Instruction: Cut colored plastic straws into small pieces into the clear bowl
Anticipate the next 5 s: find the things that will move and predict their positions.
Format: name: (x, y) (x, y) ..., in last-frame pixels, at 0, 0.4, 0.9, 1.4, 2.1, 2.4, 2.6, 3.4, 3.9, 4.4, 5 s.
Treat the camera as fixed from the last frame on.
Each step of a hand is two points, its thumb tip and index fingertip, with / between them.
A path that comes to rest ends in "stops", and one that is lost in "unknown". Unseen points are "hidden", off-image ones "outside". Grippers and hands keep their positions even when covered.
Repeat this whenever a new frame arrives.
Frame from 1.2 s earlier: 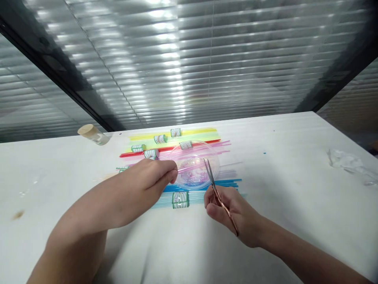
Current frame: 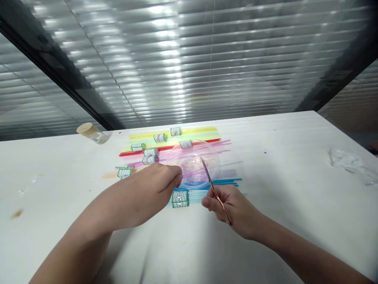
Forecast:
rose-gold scissors: (213, 188) (213, 189) (211, 189) (211, 189) (209, 191) (209, 191) (209, 191) (217, 193) (224, 198) (229, 199) (216, 193)
small bunch of pink straws: (185, 169) (186, 169) (187, 171) (188, 170) (191, 174) (190, 174) (190, 173) (197, 183) (198, 186) (200, 189) (200, 176)
left hand: (174, 181)/(169, 194) (175, 179)/(167, 193) (180, 182)/(172, 196) (178, 181)/(168, 194) (183, 182)/(172, 197) (184, 182)/(173, 197) (183, 181)/(172, 196) (192, 185)/(184, 202) (194, 186)/(185, 205) (195, 190)/(187, 208) (196, 177)/(183, 197)
right hand: (199, 197)/(215, 211) (202, 198)/(216, 213) (200, 203)/(215, 213) (198, 199)/(217, 213) (196, 209)/(216, 214) (196, 205)/(216, 215) (197, 201)/(217, 215) (213, 223)/(217, 221) (235, 244)/(216, 230) (249, 247)/(215, 230) (210, 219)/(207, 215)

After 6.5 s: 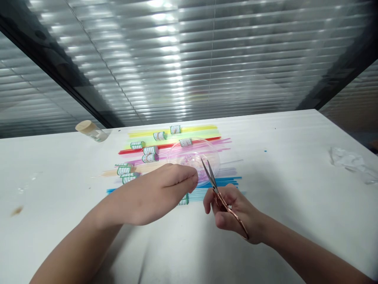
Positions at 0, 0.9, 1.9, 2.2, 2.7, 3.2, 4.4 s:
rose-gold scissors: (217, 192) (220, 192) (216, 193) (217, 188) (214, 191) (212, 189) (227, 192)
small bunch of pink straws: (200, 176) (202, 172) (205, 183) (204, 184) (203, 173) (203, 172) (201, 198)
left hand: (199, 176)/(181, 195) (202, 175)/(191, 193) (208, 182)/(205, 199) (205, 183)/(197, 198) (201, 171)/(195, 194) (201, 173)/(188, 192) (193, 197)/(187, 209)
right hand: (212, 223)/(213, 218) (221, 229)/(210, 215) (208, 233)/(211, 214) (210, 220)/(211, 208) (204, 220)/(208, 209) (198, 208)/(211, 211) (209, 201)/(220, 210)

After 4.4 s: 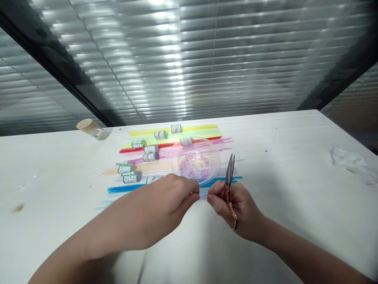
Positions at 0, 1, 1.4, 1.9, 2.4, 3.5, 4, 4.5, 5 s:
rose-gold scissors: (227, 192) (236, 182) (231, 184) (229, 183) (230, 183) (230, 185) (230, 185) stops
small bunch of pink straws: (202, 197) (200, 186) (188, 202) (187, 202) (187, 202) (185, 202) (186, 204) stops
left hand: (193, 196)/(188, 208) (189, 176)/(186, 188) (186, 150)/(191, 152) (187, 150)/(188, 158) (195, 154)/(193, 161) (192, 157)/(191, 162) (183, 160)/(188, 164) (186, 161)/(193, 170) (194, 169)/(201, 177)
right hand: (210, 200)/(220, 209) (215, 186)/(228, 199) (216, 199)/(233, 205) (216, 199)/(232, 205) (216, 199)/(232, 205) (214, 197)/(231, 206) (215, 198)/(232, 207) (213, 198)/(229, 207) (213, 198)/(228, 210)

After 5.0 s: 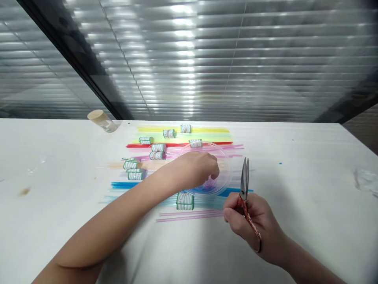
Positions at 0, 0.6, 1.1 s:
left hand: (202, 174)/(208, 183) (204, 176)/(206, 184) (200, 153)/(204, 161)

